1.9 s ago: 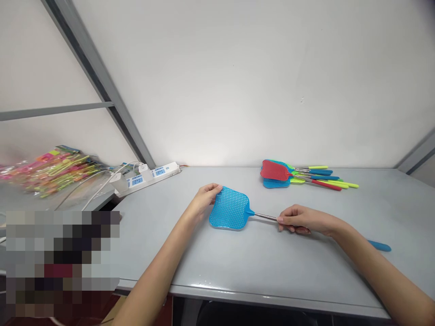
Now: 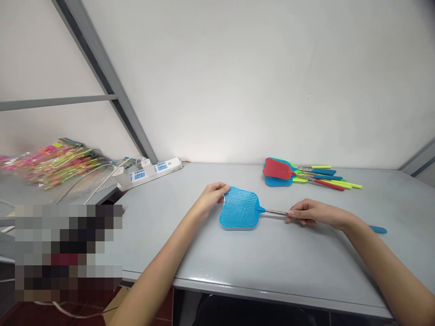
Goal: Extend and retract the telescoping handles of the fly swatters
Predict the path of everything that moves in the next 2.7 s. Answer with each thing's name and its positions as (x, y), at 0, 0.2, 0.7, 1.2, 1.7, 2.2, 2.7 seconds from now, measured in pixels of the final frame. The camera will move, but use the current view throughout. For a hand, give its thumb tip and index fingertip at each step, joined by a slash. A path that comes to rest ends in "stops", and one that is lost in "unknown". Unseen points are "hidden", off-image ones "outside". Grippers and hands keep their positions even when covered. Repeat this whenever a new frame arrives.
blue telescoping fly swatter: (260, 210) (261, 210) (262, 209) (263, 209) (262, 210) (246, 201) (240, 191)
left hand: (232, 186)/(231, 194) (232, 186)/(231, 193) (231, 185)/(231, 193) (233, 185)/(231, 191) (233, 185)/(231, 191) (230, 195)/(235, 194) (227, 190)/(231, 186)
right hand: (291, 213)/(291, 226) (291, 213)/(291, 226) (292, 212)/(292, 226) (292, 212)/(293, 225) (292, 213)/(293, 226) (270, 205)/(275, 218) (258, 191)/(265, 201)

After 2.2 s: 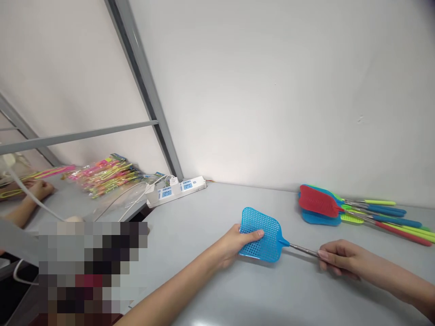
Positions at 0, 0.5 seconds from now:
blue telescoping fly swatter: (283, 242) (274, 226)
left hand: (264, 234)/(268, 230) (260, 224)/(262, 218)
right hand: (317, 254)/(325, 273) (298, 230)/(308, 245)

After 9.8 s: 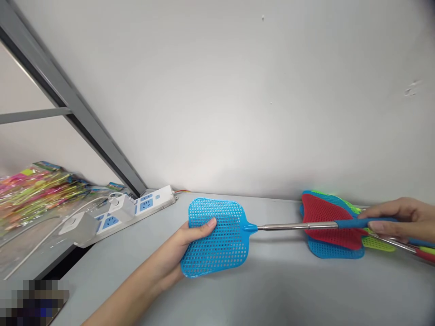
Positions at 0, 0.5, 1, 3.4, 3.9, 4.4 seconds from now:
blue telescoping fly swatter: (250, 228) (244, 230) (247, 235) (258, 239) (256, 234) (256, 235)
left hand: (217, 221)/(229, 215) (219, 223)/(221, 209) (221, 229)/(226, 216) (237, 242)/(237, 225) (230, 235)/(234, 220) (236, 236)/(233, 221)

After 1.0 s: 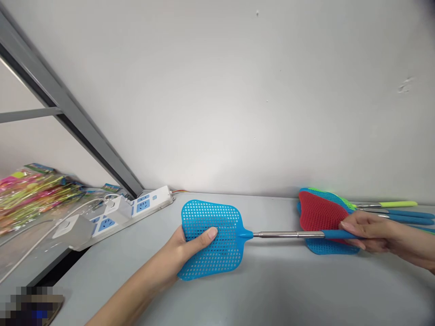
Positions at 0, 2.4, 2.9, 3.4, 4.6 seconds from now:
blue telescoping fly swatter: (245, 235) (256, 239) (254, 234) (254, 234) (256, 242)
left hand: (219, 229)/(224, 215) (235, 242)/(235, 225) (228, 235)/(232, 220) (233, 236)/(230, 221) (234, 238)/(233, 223)

